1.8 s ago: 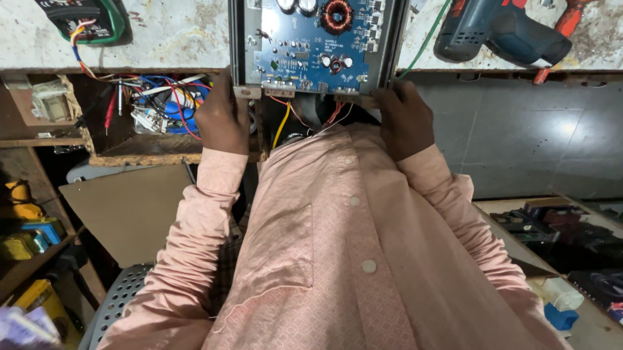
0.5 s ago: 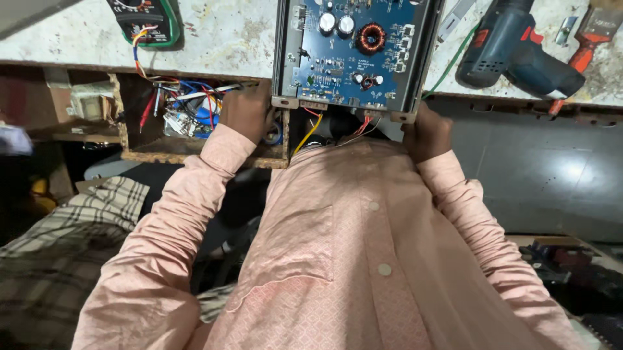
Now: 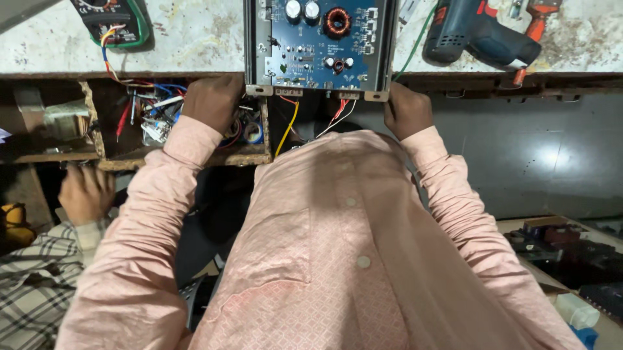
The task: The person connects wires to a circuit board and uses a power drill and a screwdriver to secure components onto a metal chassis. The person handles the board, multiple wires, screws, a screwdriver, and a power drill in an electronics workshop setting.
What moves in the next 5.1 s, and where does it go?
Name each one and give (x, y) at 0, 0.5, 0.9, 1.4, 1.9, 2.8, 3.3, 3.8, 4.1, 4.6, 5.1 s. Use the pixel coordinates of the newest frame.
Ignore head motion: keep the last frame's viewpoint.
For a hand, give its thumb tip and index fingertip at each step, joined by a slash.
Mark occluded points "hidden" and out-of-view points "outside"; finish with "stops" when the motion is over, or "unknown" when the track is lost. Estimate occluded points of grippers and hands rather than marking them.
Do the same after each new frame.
blue-black cordless power drill: (472, 31) (472, 31) (472, 31) (472, 31) (472, 31) (496, 20) outside outside outside (602, 73) (433, 98)
paintbrush with orange handle: (537, 24) (537, 24) (537, 24) (510, 30) (614, 16) outside stops
left hand: (234, 92)/(237, 83) (185, 94)/(180, 97) (224, 83)/(227, 109) (490, 17)/(468, 25) (487, 14)/(470, 19) (479, 75)/(497, 53) outside (510, 93)/(517, 80) (514, 79)/(528, 62) (430, 49)/(427, 50) (383, 51)/(373, 37)
right hand: (386, 100)/(383, 89) (388, 114)/(390, 114) (420, 86)/(417, 88) (461, 51)/(495, 46) (588, 32)/(610, 16) (530, 82)/(534, 67) (588, 94)/(569, 87) outside outside (545, 97)/(568, 64) (439, 105)/(453, 73)

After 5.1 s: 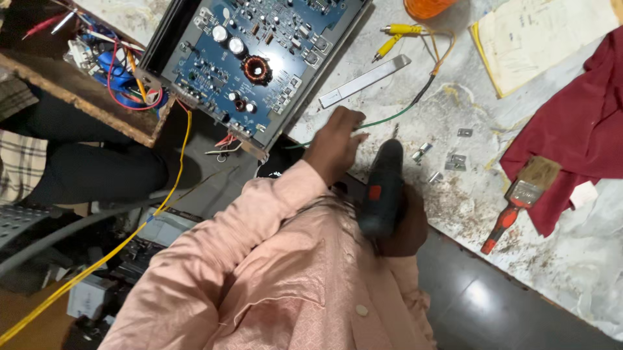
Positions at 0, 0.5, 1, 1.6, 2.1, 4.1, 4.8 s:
blue-black cordless power drill: (383, 192) (420, 174) (423, 170) stops
metal chassis with blue circuit board: (261, 44) (261, 44) (332, 55) (320, 88) (322, 75) (323, 91) (323, 91)
left hand: (363, 135)/(361, 118) (227, 45)/outside (201, 104)/(213, 75) (220, 115)/(217, 107) (211, 121)/(216, 107) (267, 55)/(254, 4) (268, 54)/(257, 4)
right hand: (385, 201)/(408, 182) (421, 185)/(437, 153) (331, 180)/(343, 159) (343, 168)/(348, 166) (346, 184)/(347, 175) unknown

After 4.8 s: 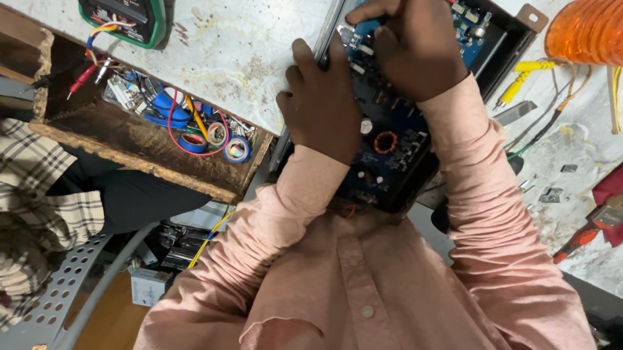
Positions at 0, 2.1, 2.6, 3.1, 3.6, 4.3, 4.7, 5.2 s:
blue-black cordless power drill: (440, 216) (440, 216) (440, 216) (440, 216) (472, 201) (477, 267) (473, 258) (475, 234)
long silver metal clamp: hidden (566, 197) (561, 233) (456, 214) (417, 174) (415, 159) (418, 151) (417, 152)
right hand: (392, 30)/(376, 1) (535, 196)/(567, 188) (530, 227)/(563, 215) (455, 232)/(479, 209) (452, 209)/(488, 183) (437, 254)/(459, 234) (432, 245)/(451, 226) (425, 239)/(432, 220)

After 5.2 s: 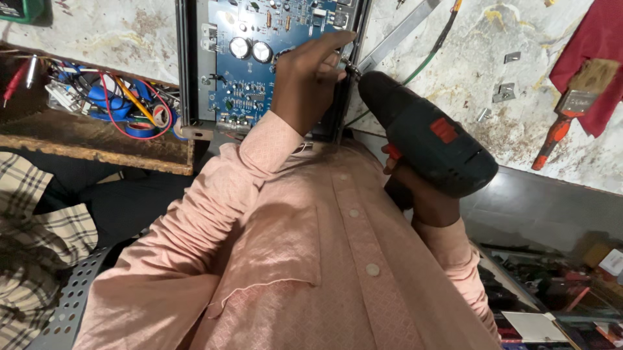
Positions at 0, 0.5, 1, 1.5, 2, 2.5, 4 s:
blue-black cordless power drill: (430, 136) (437, 135) (469, 73) (475, 55) (468, 13) (461, 14) (434, 17)
long silver metal clamp: (344, 62) (353, 44) (363, 27) (355, 32) (351, 23) stops
left hand: (340, 75)/(347, 35) (340, 72)/(352, 47) (359, 44)/(371, 8) (360, 48)/(362, 17) (359, 39)/(359, 11) (352, 35)/(358, 8) (347, 35)/(358, 7)
right hand: (391, 168)/(395, 146) (400, 170)/(403, 146) (423, 127)/(435, 92) (434, 118)/(437, 81) (433, 89)/(419, 51) (433, 82)/(421, 46) (426, 75)/(418, 41)

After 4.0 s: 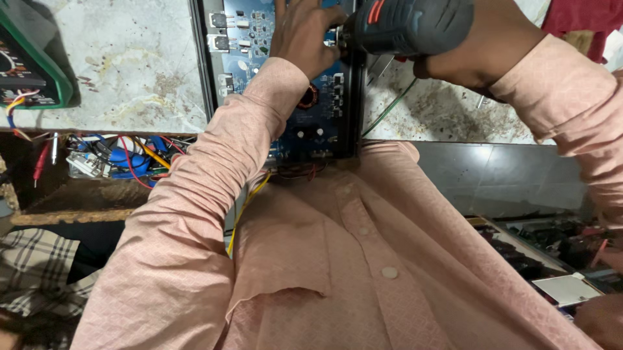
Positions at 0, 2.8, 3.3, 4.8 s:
left hand: (337, 49)/(342, 23) outside (65, 104)/(54, 105) (453, 52)/(455, 48)
right hand: (418, 65)/(405, 37) (369, 145)/(374, 137) (335, 157)/(341, 145) (593, 189)/outside

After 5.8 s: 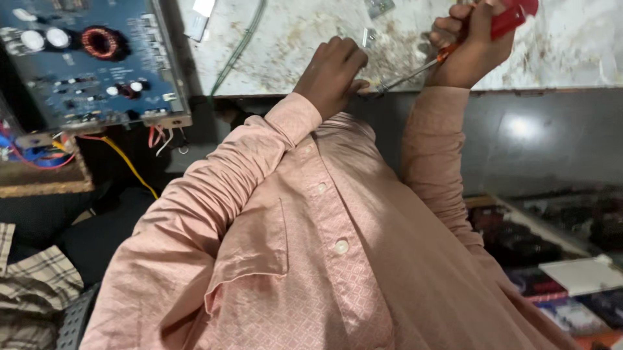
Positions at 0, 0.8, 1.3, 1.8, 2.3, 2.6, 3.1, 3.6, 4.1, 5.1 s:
red-handled screwdriver: (467, 41) (429, 46) (441, 41) outside (294, 40) (261, 54) (295, 107) (161, 58) outside outside
small silver metal clamp: hidden hidden hidden (252, 14) (230, 6) (223, 15) (188, 46) (168, 57) (148, 34) (143, 29)
left hand: (362, 86)/(362, 65) (400, 72)/(403, 58) (398, 47)/(399, 42) (257, 24)/(251, 5) (243, 15)/outside (236, 25)/(223, 8) (207, 48)/(175, 33) (170, 57)/(156, 27) (155, 44)/(140, 26) (154, 36)/(134, 16)
right hand: (493, 0)/(486, 3) (440, 18)/(430, 30) (482, 3)/(457, 9) outside outside (331, 55)/(287, 7) (331, 116)/(343, 71) (171, 42)/(193, 27) outside outside

